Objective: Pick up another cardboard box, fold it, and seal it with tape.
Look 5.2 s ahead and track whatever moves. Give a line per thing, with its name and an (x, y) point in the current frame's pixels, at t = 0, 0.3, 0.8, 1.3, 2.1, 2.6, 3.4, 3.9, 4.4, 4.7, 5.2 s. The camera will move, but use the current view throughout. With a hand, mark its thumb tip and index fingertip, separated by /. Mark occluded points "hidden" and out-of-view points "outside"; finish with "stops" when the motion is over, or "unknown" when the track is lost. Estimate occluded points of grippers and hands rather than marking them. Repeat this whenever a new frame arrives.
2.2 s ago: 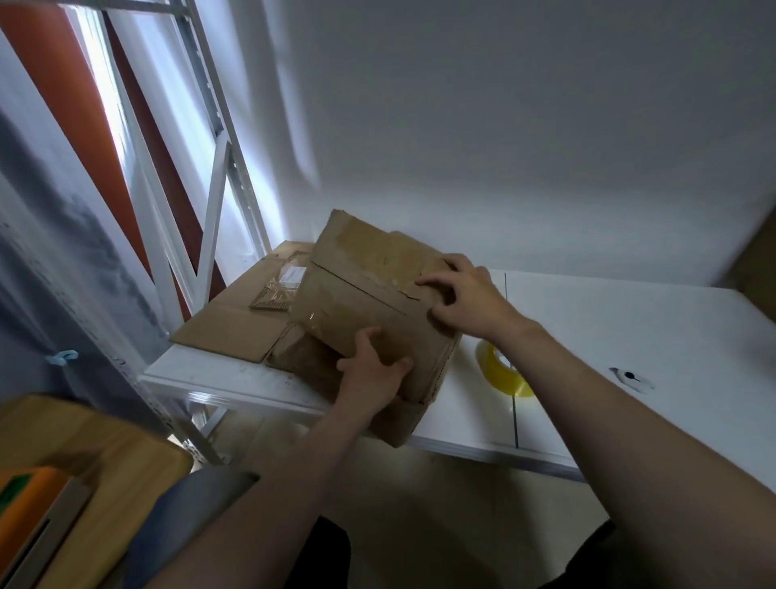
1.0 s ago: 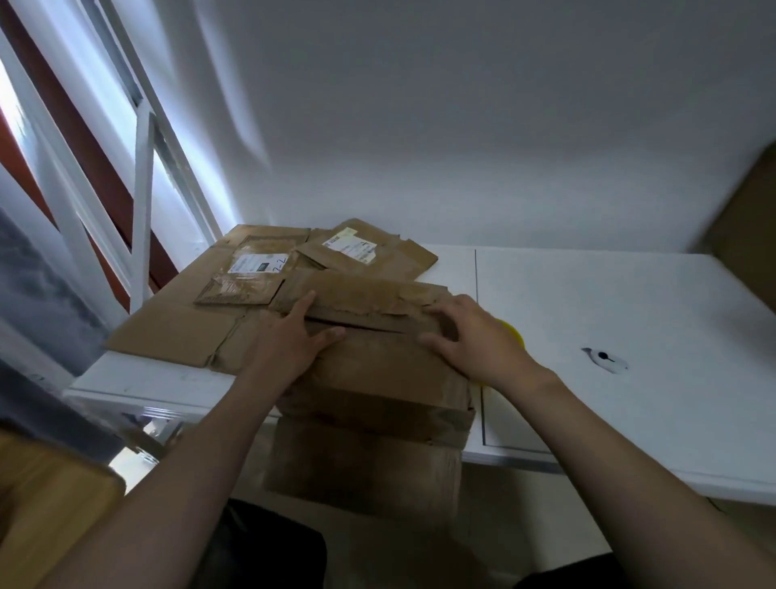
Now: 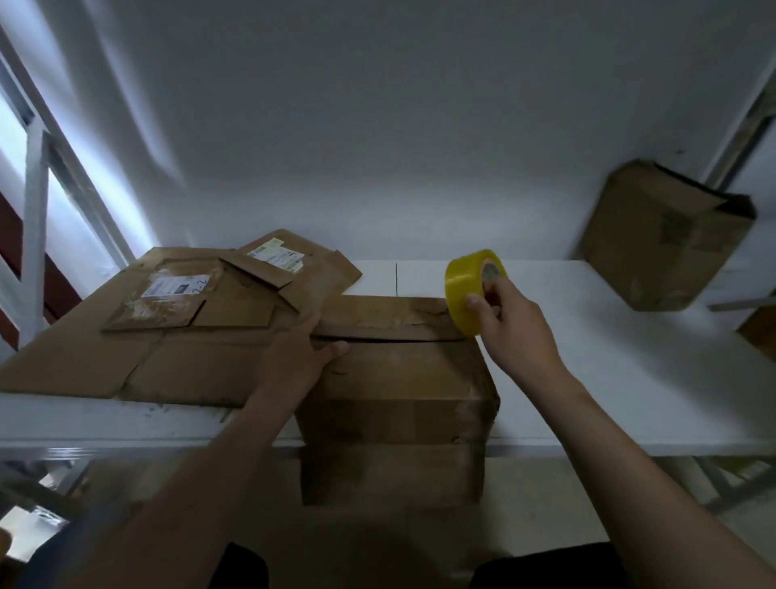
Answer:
brown cardboard box with torn surface: (394, 376) (395, 382) (397, 389) (400, 389) (399, 389) (403, 392) (401, 394) (395, 385) stops
yellow roll of packing tape: (475, 291) (394, 307) (374, 306) (381, 302) (376, 304) (380, 294) (399, 312) (425, 311) (441, 316) (434, 316) (402, 319)
left hand: (348, 342)/(318, 315) (345, 341)/(325, 314) (353, 342)/(364, 306) (337, 318)/(345, 304) (345, 306)/(347, 316) (332, 301)/(344, 314) (358, 320)/(362, 316) (345, 316)/(348, 320) (327, 317)/(334, 316) (287, 312)/(296, 308) (249, 329)/(258, 330)
right hand: (472, 292)/(479, 301) (413, 280)/(421, 318) (382, 297)/(407, 247) (395, 301)/(401, 274) (383, 316)/(385, 262) (407, 293)/(400, 246) (417, 311)/(420, 262) (454, 306)/(417, 267) (474, 313)/(437, 273) (466, 314)/(427, 272) (413, 319)/(385, 291)

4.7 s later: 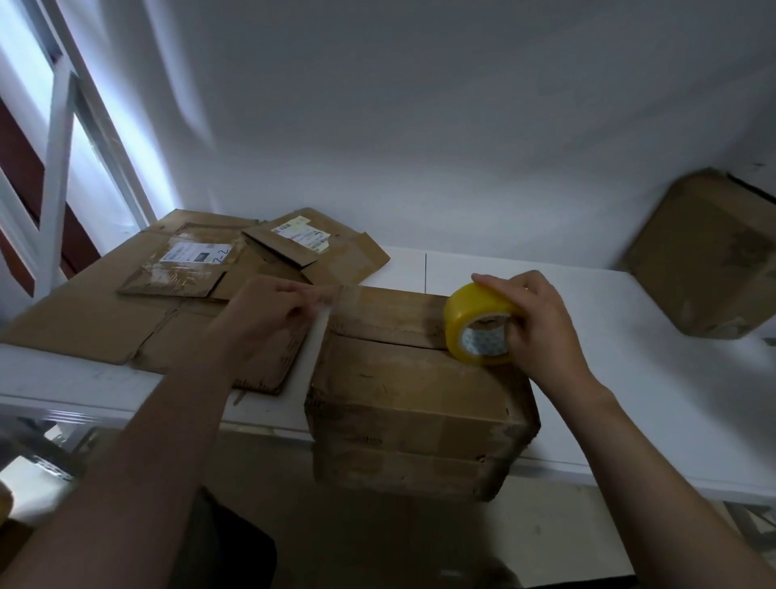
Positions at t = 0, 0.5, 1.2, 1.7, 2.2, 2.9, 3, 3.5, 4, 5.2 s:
yellow roll of packing tape: (484, 324) (449, 323) (438, 326) (440, 326) (451, 318) (498, 323) (498, 323) (510, 336) (507, 336) (578, 356)
left hand: (315, 298)/(326, 295) (273, 312)/(283, 313) (309, 350)/(326, 357) (315, 353)/(317, 333) (362, 348)/(352, 303) (367, 343)/(350, 300) (368, 345)/(350, 301) (377, 347)/(352, 302) (460, 364)/(405, 305) (462, 383)/(413, 330)
right hand: (513, 323)/(477, 272) (453, 321)/(427, 288) (444, 333)/(425, 293) (447, 331)/(428, 287) (469, 324)/(491, 255) (523, 325)/(482, 292) (523, 325)/(482, 290) (528, 331)/(494, 294) (517, 333)/(496, 290) (579, 352)/(540, 329)

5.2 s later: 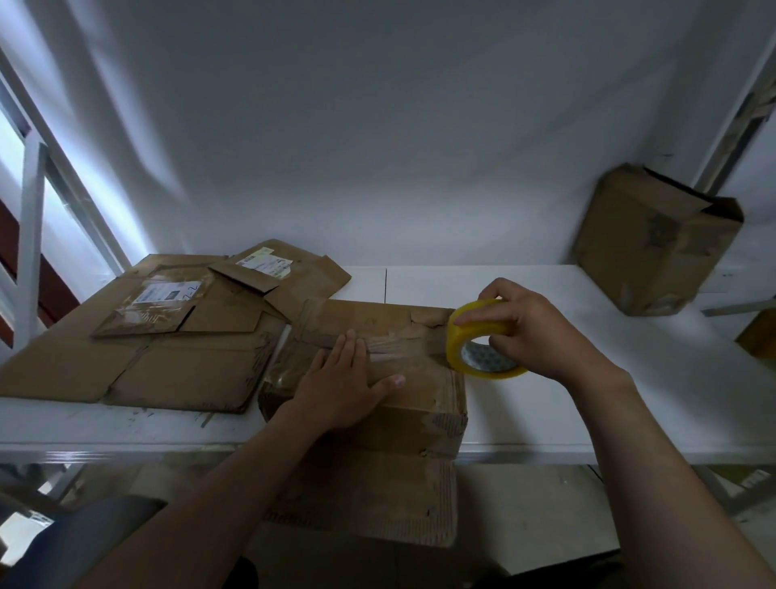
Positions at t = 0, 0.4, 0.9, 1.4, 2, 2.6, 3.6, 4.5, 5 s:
brown cardboard box with torn surface: (370, 383) (371, 385) (368, 383) (369, 377) (432, 352) (410, 340) (370, 327) stops
yellow roll of packing tape: (487, 340) (510, 355) (499, 379) (507, 390) (506, 438) (440, 421) (352, 420) (344, 474) (345, 457)
left hand: (398, 378)/(359, 338) (398, 378)/(360, 339) (356, 364)/(317, 332) (493, 407)/(455, 347) (449, 400)/(479, 360) (386, 375)/(420, 346) (329, 358)/(331, 351) (365, 420)/(364, 431) (366, 404)/(365, 416)
right hand: (497, 338)/(456, 321) (517, 355)/(475, 348) (507, 378)/(464, 361) (509, 393)/(476, 369) (493, 425)/(488, 377) (450, 421)/(442, 373) (373, 357)/(376, 346) (357, 369)/(362, 342) (366, 390)/(367, 343)

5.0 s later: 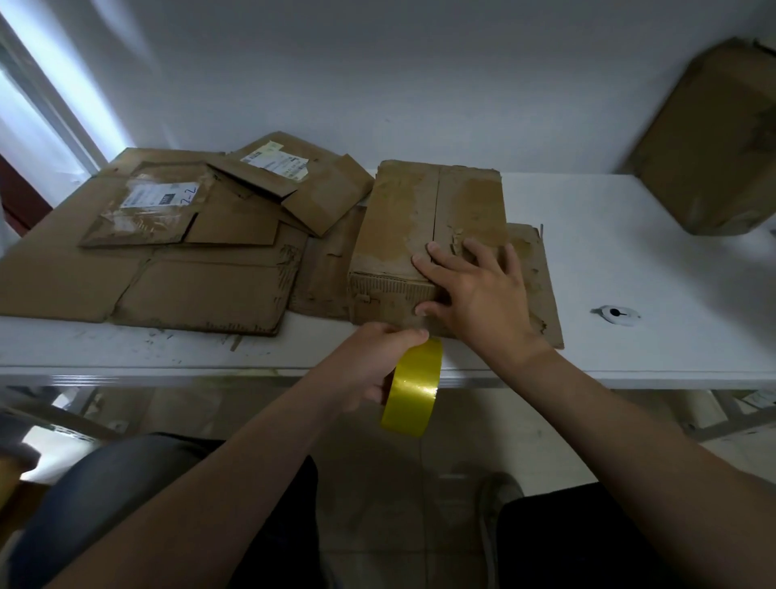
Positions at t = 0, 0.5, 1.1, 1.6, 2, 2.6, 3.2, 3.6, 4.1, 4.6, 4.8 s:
yellow roll of packing tape: (412, 386) (412, 395) (426, 397) (426, 399) (422, 402) (418, 401) (421, 402) (416, 404) (391, 419) (387, 406) (394, 392)
small white box cutter: (618, 315) (618, 315) (611, 306) (578, 287) (462, 303) (421, 324) (544, 293) (540, 307) (570, 308) stops
left hand: (431, 329)/(425, 341) (428, 341)/(426, 352) (447, 342)/(436, 361) (441, 338)/(439, 354) (432, 344)/(432, 360) (430, 342)/(431, 352) (438, 344)/(439, 357) (432, 348)/(433, 361) (411, 356)/(409, 368) (401, 345)/(404, 353) (398, 327)/(395, 341)
right hand: (421, 313)/(422, 259) (420, 318)/(422, 253) (609, 330)/(607, 309) (572, 287)/(578, 274) (447, 316)/(451, 305) (416, 327)/(420, 328) (541, 299)/(549, 303) (547, 309)/(553, 294) (414, 294)/(430, 261) (422, 323)/(424, 252) (403, 313)/(419, 280)

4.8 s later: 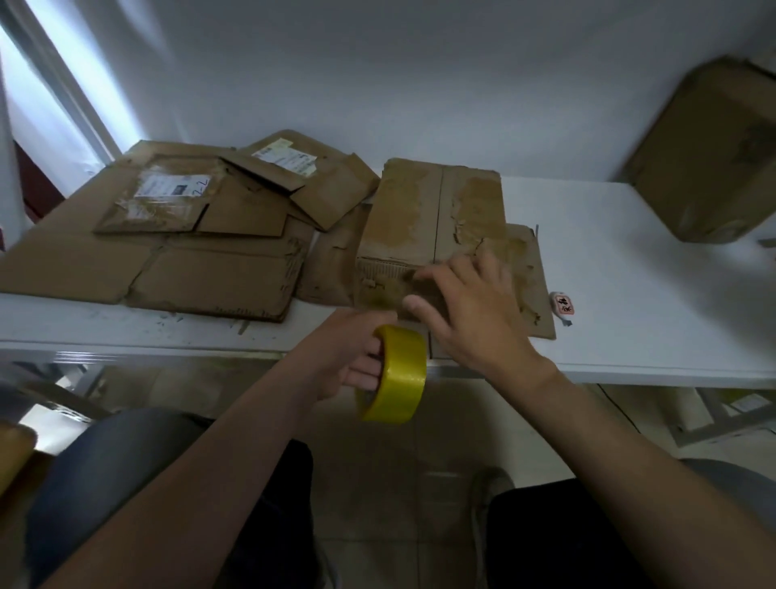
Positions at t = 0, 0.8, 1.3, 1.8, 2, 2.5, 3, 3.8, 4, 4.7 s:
yellow roll of packing tape: (394, 374) (486, 354) (650, 354) (621, 329) (614, 318) (564, 310) (549, 293) stops
left hand: (400, 313)/(396, 328) (398, 269)/(402, 270) (363, 231)/(363, 246) (351, 243)/(353, 247) (337, 246)/(341, 255) (342, 250)/(344, 254) (345, 249)/(356, 252) (513, 317)/(500, 261) (466, 302)/(447, 251) (403, 239)/(393, 204)
right hand: (405, 299)/(421, 270) (451, 351)/(447, 269) (549, 328)/(532, 290) (547, 312)/(526, 285) (552, 307)/(535, 285) (519, 310)/(502, 284) (513, 312)/(497, 285) (514, 308)/(498, 284) (511, 309)/(497, 278) (508, 309)/(495, 274)

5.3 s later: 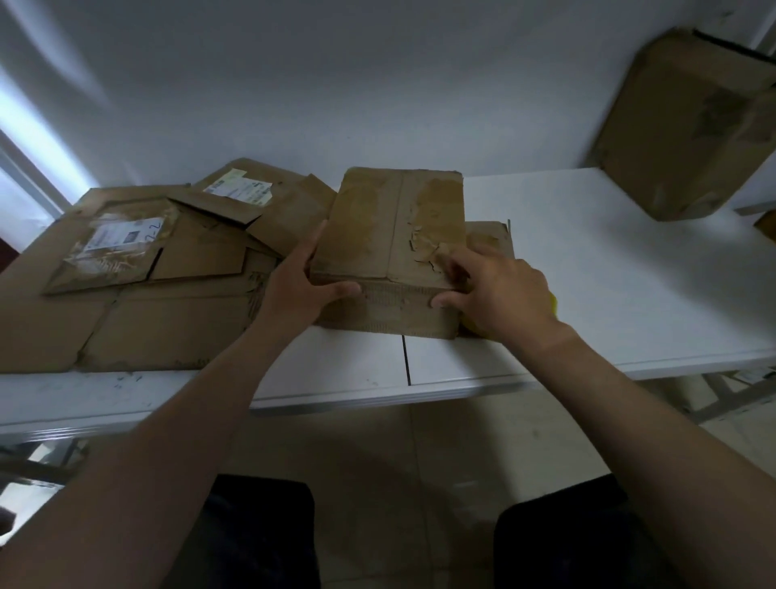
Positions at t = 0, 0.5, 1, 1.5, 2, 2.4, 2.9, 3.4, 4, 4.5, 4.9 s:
brown cardboard box with torn surface: (394, 249) (394, 248) (391, 244) (390, 243) (388, 241) (392, 242) (389, 243) (390, 244) (387, 254) (462, 278) (481, 295)
yellow roll of packing tape: (507, 316) (507, 316) (507, 316) (516, 296) (494, 295) (501, 311) (501, 332) stops
small white box cutter: hidden hidden hidden hidden hidden hidden (544, 306) (522, 260) (423, 194) (518, 233) (525, 270)
left hand: (365, 287)/(323, 224) (317, 282)/(324, 279) (417, 283)/(380, 239) (465, 281)/(385, 247) (464, 289)/(387, 249) (470, 297)/(386, 257) (469, 302)/(387, 253) (470, 297)/(390, 252) (467, 296)/(393, 247) (455, 332)/(428, 250) (432, 347)/(428, 258)
right hand: (430, 299)/(450, 273) (438, 300)/(460, 284) (445, 308)/(447, 274) (492, 313)/(501, 288) (461, 319)/(465, 286) (476, 338)/(476, 284) (549, 300)/(558, 309) (521, 259)/(535, 270) (426, 183)/(435, 194) (529, 219)/(533, 235) (537, 260)/(541, 275)

